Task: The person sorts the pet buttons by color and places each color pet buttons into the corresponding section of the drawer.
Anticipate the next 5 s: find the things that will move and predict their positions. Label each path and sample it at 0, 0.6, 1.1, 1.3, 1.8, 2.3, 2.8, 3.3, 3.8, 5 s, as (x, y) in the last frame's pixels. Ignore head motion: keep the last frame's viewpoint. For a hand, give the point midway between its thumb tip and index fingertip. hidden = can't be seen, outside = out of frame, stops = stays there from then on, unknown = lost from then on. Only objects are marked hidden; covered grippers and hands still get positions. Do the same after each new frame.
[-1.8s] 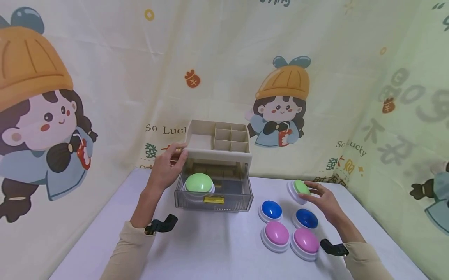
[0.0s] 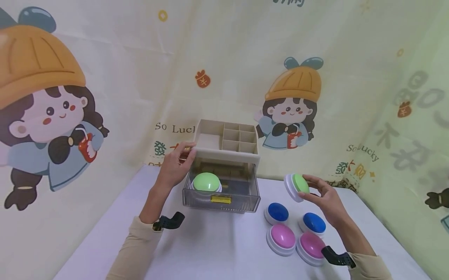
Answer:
green pet button with white base: (297, 187) (295, 185) (290, 182) (288, 181) (282, 180) (274, 179) (265, 175) (252, 172) (244, 172) (241, 183)
right hand: (304, 185) (301, 184) (297, 182) (294, 181) (289, 179) (280, 177) (269, 174) (253, 170) (243, 171) (255, 165)

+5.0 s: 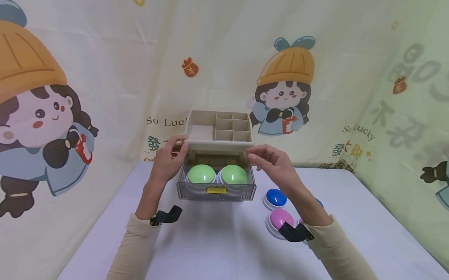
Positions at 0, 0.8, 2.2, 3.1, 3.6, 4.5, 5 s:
clear drawer with yellow handle: (217, 183) (217, 183) (217, 183) (218, 182) (218, 173) (219, 161) (219, 160)
right hand: (248, 155) (255, 167) (220, 202) (219, 194) (220, 183) (220, 164) (221, 168)

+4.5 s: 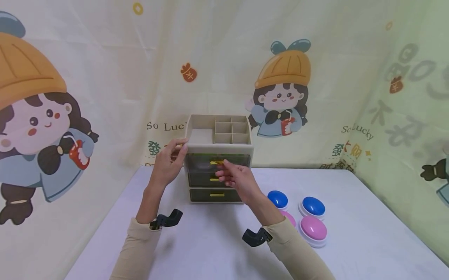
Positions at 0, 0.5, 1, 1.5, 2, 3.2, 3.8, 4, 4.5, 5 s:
clear drawer with yellow handle: (213, 180) (213, 180) (213, 180) (217, 179) (218, 180) (217, 192) (217, 199) stops
right hand: (220, 166) (220, 170) (220, 182) (221, 185) (221, 183) (220, 201) (220, 212) (220, 216) (219, 226) (229, 228)

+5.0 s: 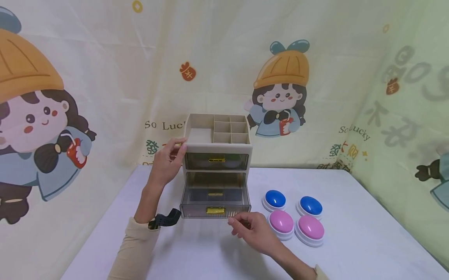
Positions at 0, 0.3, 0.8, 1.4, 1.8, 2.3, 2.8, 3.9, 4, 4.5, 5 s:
right hand: (228, 227) (237, 226) (249, 223) (255, 215) (262, 204) (266, 201) (267, 199) (273, 196) (273, 197) stops

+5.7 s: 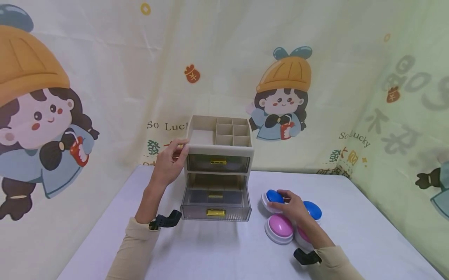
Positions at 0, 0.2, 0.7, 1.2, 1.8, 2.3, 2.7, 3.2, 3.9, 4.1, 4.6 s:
blue pet button with white base: (274, 201) (273, 199) (271, 197) (268, 197) (263, 195) (258, 194) (253, 194) (247, 192) (236, 189) (232, 189) (225, 188)
right hand: (274, 199) (274, 198) (273, 196) (270, 195) (265, 193) (260, 191) (254, 191) (248, 190) (236, 186) (233, 185) (225, 185)

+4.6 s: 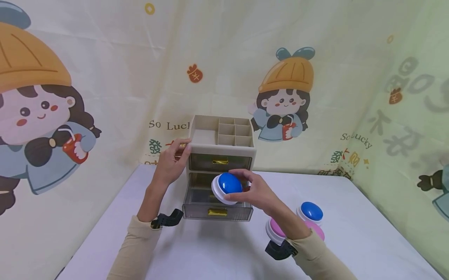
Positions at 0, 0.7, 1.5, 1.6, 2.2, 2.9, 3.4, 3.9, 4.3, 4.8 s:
blue pet button with white base: (227, 187) (215, 188) (206, 192) (205, 193) (203, 198) stops
right hand: (227, 185) (213, 186) (204, 191) (203, 192) (201, 193) (209, 184) (213, 187) (224, 187) (238, 185) (252, 183)

